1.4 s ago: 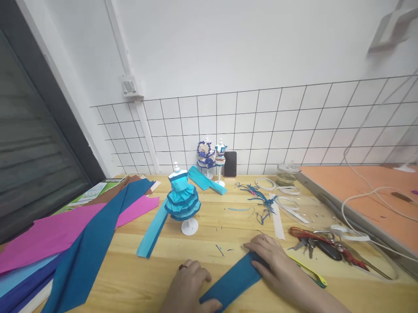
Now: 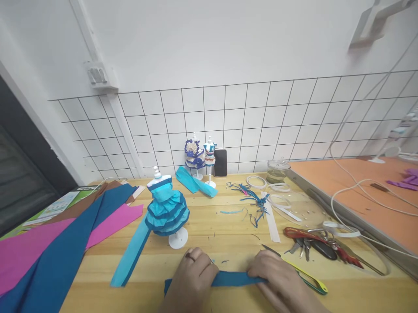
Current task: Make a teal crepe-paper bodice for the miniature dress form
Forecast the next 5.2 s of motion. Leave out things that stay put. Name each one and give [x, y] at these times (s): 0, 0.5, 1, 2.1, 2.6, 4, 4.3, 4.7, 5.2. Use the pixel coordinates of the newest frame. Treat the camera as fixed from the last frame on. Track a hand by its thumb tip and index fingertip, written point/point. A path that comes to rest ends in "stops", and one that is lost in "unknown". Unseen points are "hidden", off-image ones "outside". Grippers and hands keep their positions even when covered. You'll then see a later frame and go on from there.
dark teal crepe-paper strip: [224, 279] [231, 273] [232, 252] [251, 286] [238, 277] [231, 278] [234, 266] [236, 261] [237, 263]
left hand: [207, 271]/[217, 278] [210, 309]/[215, 303] [208, 271]/[206, 260] [233, 306]/[229, 268] [237, 302]/[231, 257] [207, 269]/[205, 300] [204, 257]/[205, 274] [202, 251]/[206, 255] [198, 257]/[203, 252]
right hand: [258, 281]/[249, 282] [256, 251]/[252, 255] [263, 238]/[265, 247] [267, 252]/[257, 242] [264, 260]/[250, 239] [261, 256]/[262, 259] [266, 247]/[264, 254] [274, 252]/[266, 248] [282, 253]/[276, 250]

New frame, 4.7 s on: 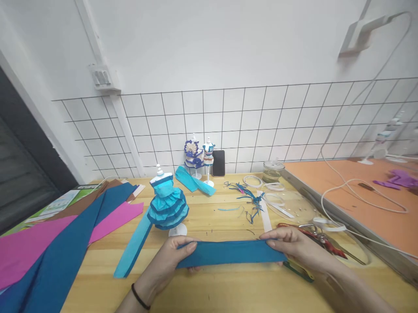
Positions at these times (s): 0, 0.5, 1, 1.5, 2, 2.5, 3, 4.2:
dark teal crepe-paper strip: [231, 252] [232, 253] [232, 254] [234, 255] [232, 253] [233, 256] [226, 301] [224, 270]
left hand: [201, 243]/[204, 247] [196, 248]/[201, 244] [191, 246]/[196, 248] [193, 249]/[197, 252] [198, 245]/[199, 253] [203, 251]/[204, 257] [213, 284]/[217, 288] [214, 252]/[207, 229]
right hand: [266, 243]/[259, 241] [273, 244]/[268, 242] [277, 248]/[272, 247] [277, 246]/[274, 247] [266, 242]/[267, 251] [260, 236]/[279, 253] [247, 262]/[243, 264] [232, 266]/[222, 276]

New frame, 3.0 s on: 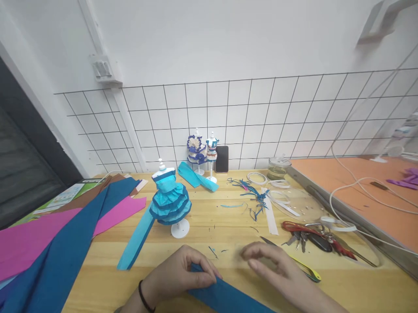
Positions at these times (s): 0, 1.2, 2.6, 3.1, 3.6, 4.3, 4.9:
dark teal crepe-paper strip: [229, 298] [225, 267] [210, 260] [210, 262] [218, 258] [212, 248] [215, 247]
left hand: [216, 281]/[219, 285] [217, 249]/[210, 225] [229, 265]/[227, 267] [219, 244]/[226, 256] [224, 258]/[226, 251] [219, 252]/[221, 246] [209, 239]/[209, 248]
right hand: [251, 260]/[246, 262] [235, 263]/[224, 273] [234, 292]/[226, 255] [236, 312]/[222, 264] [236, 275]/[228, 244] [232, 297]/[221, 302] [232, 294]/[226, 297]

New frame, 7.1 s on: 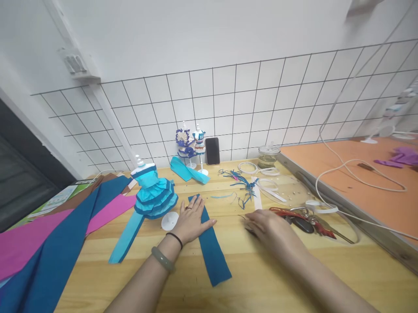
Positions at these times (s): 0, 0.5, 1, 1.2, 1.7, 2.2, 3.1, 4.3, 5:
cream crepe-paper strip: [257, 198] [258, 195] [257, 213] [258, 232] [232, 246] [226, 252] [228, 256] stops
right hand: [250, 222]/[244, 225] [261, 211]/[258, 213] [258, 211]/[252, 204] [266, 227]/[254, 214] [251, 222]/[238, 214] [233, 248]/[227, 251] [229, 249]/[230, 263] stops

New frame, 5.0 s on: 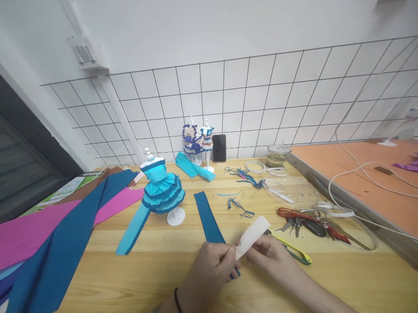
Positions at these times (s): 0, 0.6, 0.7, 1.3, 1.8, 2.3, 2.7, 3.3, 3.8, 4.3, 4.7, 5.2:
cream crepe-paper strip: [238, 253] [238, 253] [238, 253] [238, 252] [237, 252] [238, 251] [237, 250] [231, 250] [233, 251] [233, 240] [232, 249] [232, 249]
left hand: [235, 247]/[242, 272] [237, 249]/[242, 275] [235, 247]/[241, 274] [234, 247]/[241, 273] [234, 248]/[240, 274] [234, 248]/[241, 273] [241, 260]/[245, 245] [238, 240]/[238, 244] [241, 244]/[240, 243] [233, 240]/[230, 244] [237, 238]/[227, 243] [236, 238]/[230, 248]
right hand: [238, 248]/[239, 261] [239, 248]/[232, 250] [238, 249]/[234, 256] [239, 249]/[233, 258] [240, 247]/[241, 263] [238, 249]/[241, 259] [239, 243]/[240, 253] [237, 245]/[236, 255] [236, 245]/[238, 258] [236, 239]/[239, 255] stops

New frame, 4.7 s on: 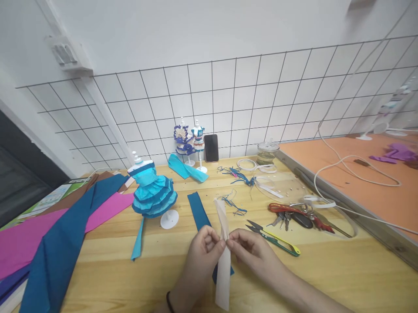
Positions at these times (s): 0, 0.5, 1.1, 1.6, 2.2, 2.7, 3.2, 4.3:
cream crepe-paper strip: [225, 248] [225, 248] [229, 252] [221, 260] [214, 231] [215, 233] [212, 235] [211, 240]
left hand: [229, 237]/[219, 243] [228, 237]/[223, 247] [221, 233]/[218, 240] [212, 226]/[215, 232] [204, 220]/[198, 211] [206, 239]/[212, 235] [200, 232]/[207, 224] [206, 234]/[211, 230]
right hand: [226, 240]/[230, 253] [227, 238]/[230, 252] [227, 244]/[225, 241] [223, 269]/[236, 277] [224, 251]/[217, 235] [221, 253]/[214, 256] [223, 261]/[214, 269] [226, 263]/[221, 270]

